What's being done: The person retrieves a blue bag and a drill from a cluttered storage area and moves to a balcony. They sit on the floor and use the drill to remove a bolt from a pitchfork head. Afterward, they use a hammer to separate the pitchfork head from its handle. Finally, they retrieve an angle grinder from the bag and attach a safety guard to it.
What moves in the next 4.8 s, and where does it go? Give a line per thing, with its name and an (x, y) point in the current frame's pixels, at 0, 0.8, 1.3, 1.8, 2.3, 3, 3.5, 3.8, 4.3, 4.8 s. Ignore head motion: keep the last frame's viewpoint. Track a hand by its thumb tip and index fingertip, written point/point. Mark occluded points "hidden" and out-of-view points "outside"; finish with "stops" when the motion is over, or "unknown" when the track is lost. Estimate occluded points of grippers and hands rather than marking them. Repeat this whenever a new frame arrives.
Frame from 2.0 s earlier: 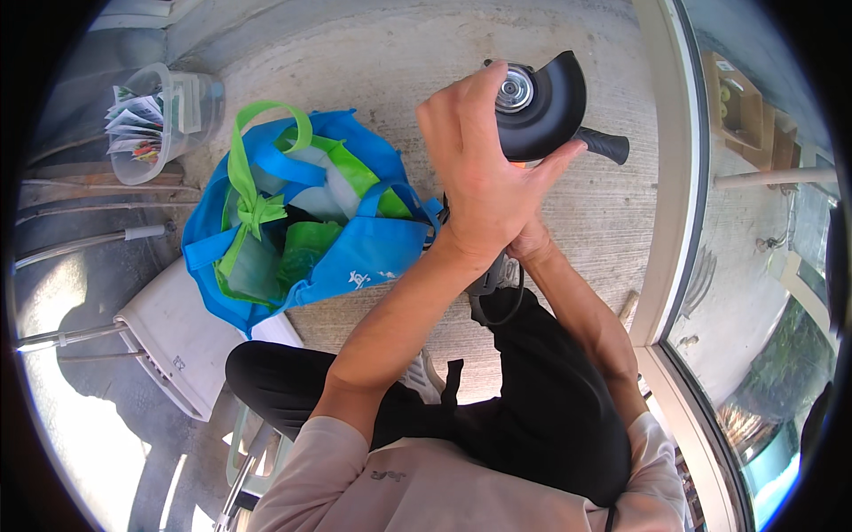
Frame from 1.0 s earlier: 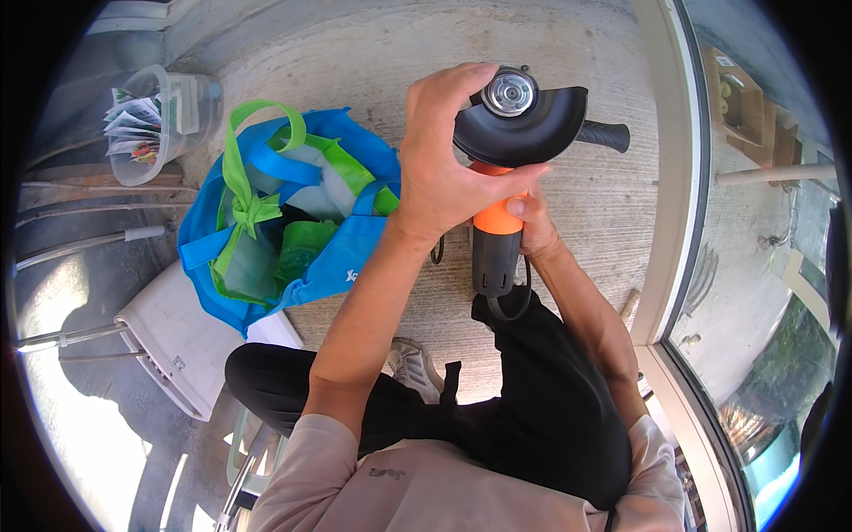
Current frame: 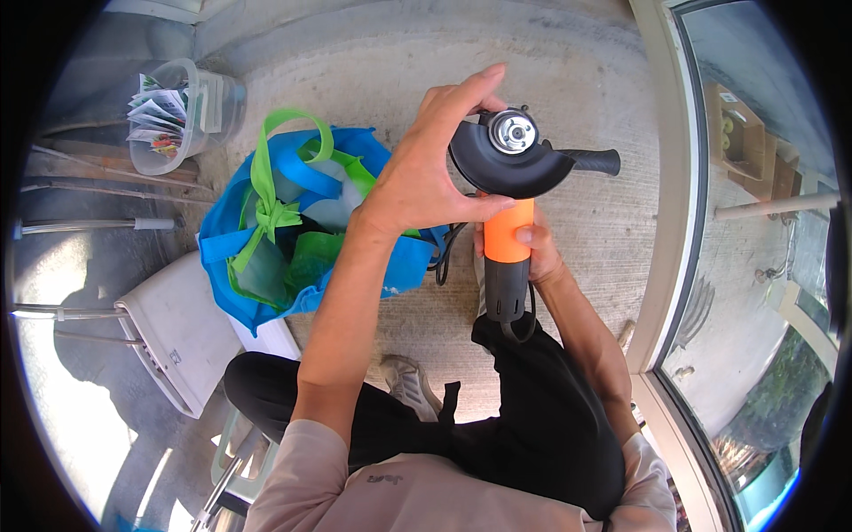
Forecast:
orange and black angle grinder: (509, 223) (512, 219) (529, 194) (551, 196) (563, 183) (522, 202) (504, 205) (495, 207) (504, 195) (505, 200)
black half-round safety guard: (506, 170) (507, 164) (509, 141) (546, 136) (581, 147) (526, 123) (503, 132) (484, 111) (480, 100) (468, 118)
left hand: (501, 198)/(494, 68) (504, 196)/(488, 92) (537, 161)/(489, 118) (561, 162)/(510, 121) (585, 182)/(532, 136) (487, 145)/(487, 120) (485, 122)/(471, 147) (491, 129)/(462, 156) (487, 135)/(476, 133) (485, 149)/(477, 94)
right hand: (520, 233)/(483, 198) (523, 226)/(490, 189) (508, 201)/(532, 159) (519, 195)/(543, 164) (544, 197)/(535, 172) (544, 179)/(492, 185) (512, 180)/(486, 199) (485, 192)/(488, 195) (481, 203)/(516, 181) (485, 214)/(528, 176)

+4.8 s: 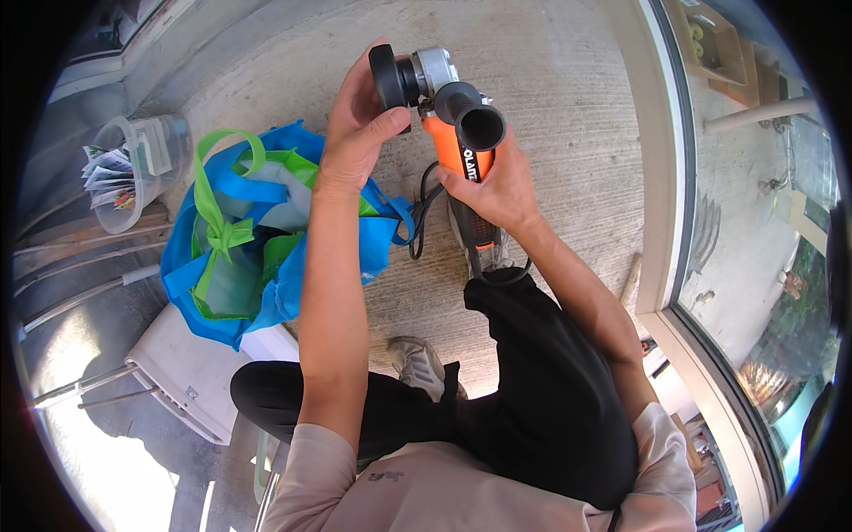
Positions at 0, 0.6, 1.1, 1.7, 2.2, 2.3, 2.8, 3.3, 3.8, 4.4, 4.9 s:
orange and black angle grinder: (461, 153) (459, 151) (470, 153) (475, 155) (499, 162) (503, 163) (507, 160) (506, 161) (502, 161) (483, 157) (480, 155)
black half-round safety guard: (386, 77) (390, 84) (399, 85) (422, 93) (460, 97) (466, 96) (481, 95) (464, 97) (436, 98) (424, 84) (442, 89)
left hand: (410, 105)/(393, 50) (424, 120)/(411, 65) (436, 124)/(419, 62) (449, 120)/(432, 72) (484, 119)/(468, 88) (490, 123)/(473, 87) (510, 124)/(442, 69) (488, 127)/(448, 77) (463, 128)/(428, 73) (451, 114)/(414, 63) (381, 57)/(431, 61)
right hand: (441, 173)/(481, 121) (439, 174)/(473, 127) (452, 176)/(478, 128) (460, 170)/(475, 138) (487, 175)/(501, 146) (491, 176)/(505, 145) (496, 175)/(504, 137) (491, 178)/(502, 137) (486, 180)/(502, 141) (469, 176)/(493, 135) (475, 166)/(472, 142)

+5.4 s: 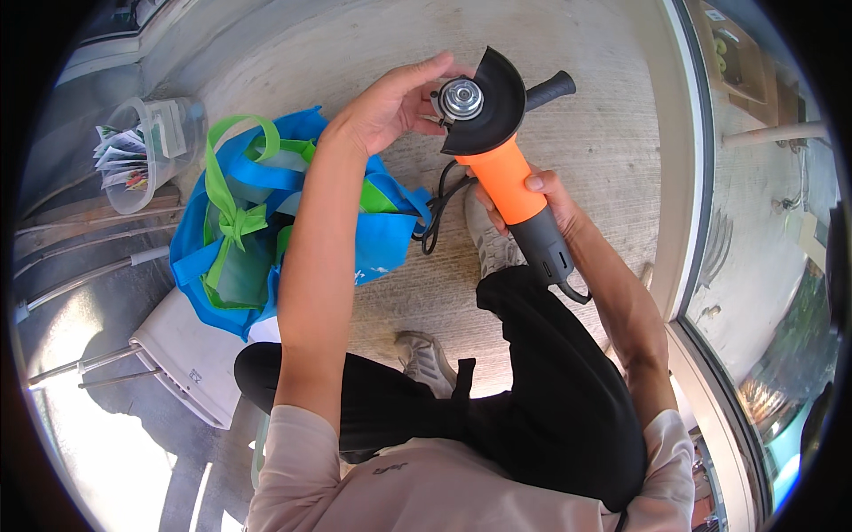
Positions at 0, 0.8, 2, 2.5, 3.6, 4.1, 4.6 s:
orange and black angle grinder: (503, 173) (523, 191) (543, 173) (521, 180) (510, 153) (510, 129) (517, 136)
black half-round safety guard: (497, 109) (504, 141) (510, 134) (490, 195) (490, 173) (486, 155) (493, 162)
left hand: (442, 57)/(469, 79) (464, 126)/(473, 132) (446, 97)/(469, 137) (477, 169)/(477, 153) (487, 167)/(482, 145) (487, 149)/(481, 132) (495, 158)/(483, 140)
right hand: (534, 180)/(479, 173) (520, 138)/(495, 168) (513, 135)/(504, 158) (489, 197)/(508, 173) (482, 171)/(498, 142) (537, 383)/(538, 376) (602, 394)/(617, 392)

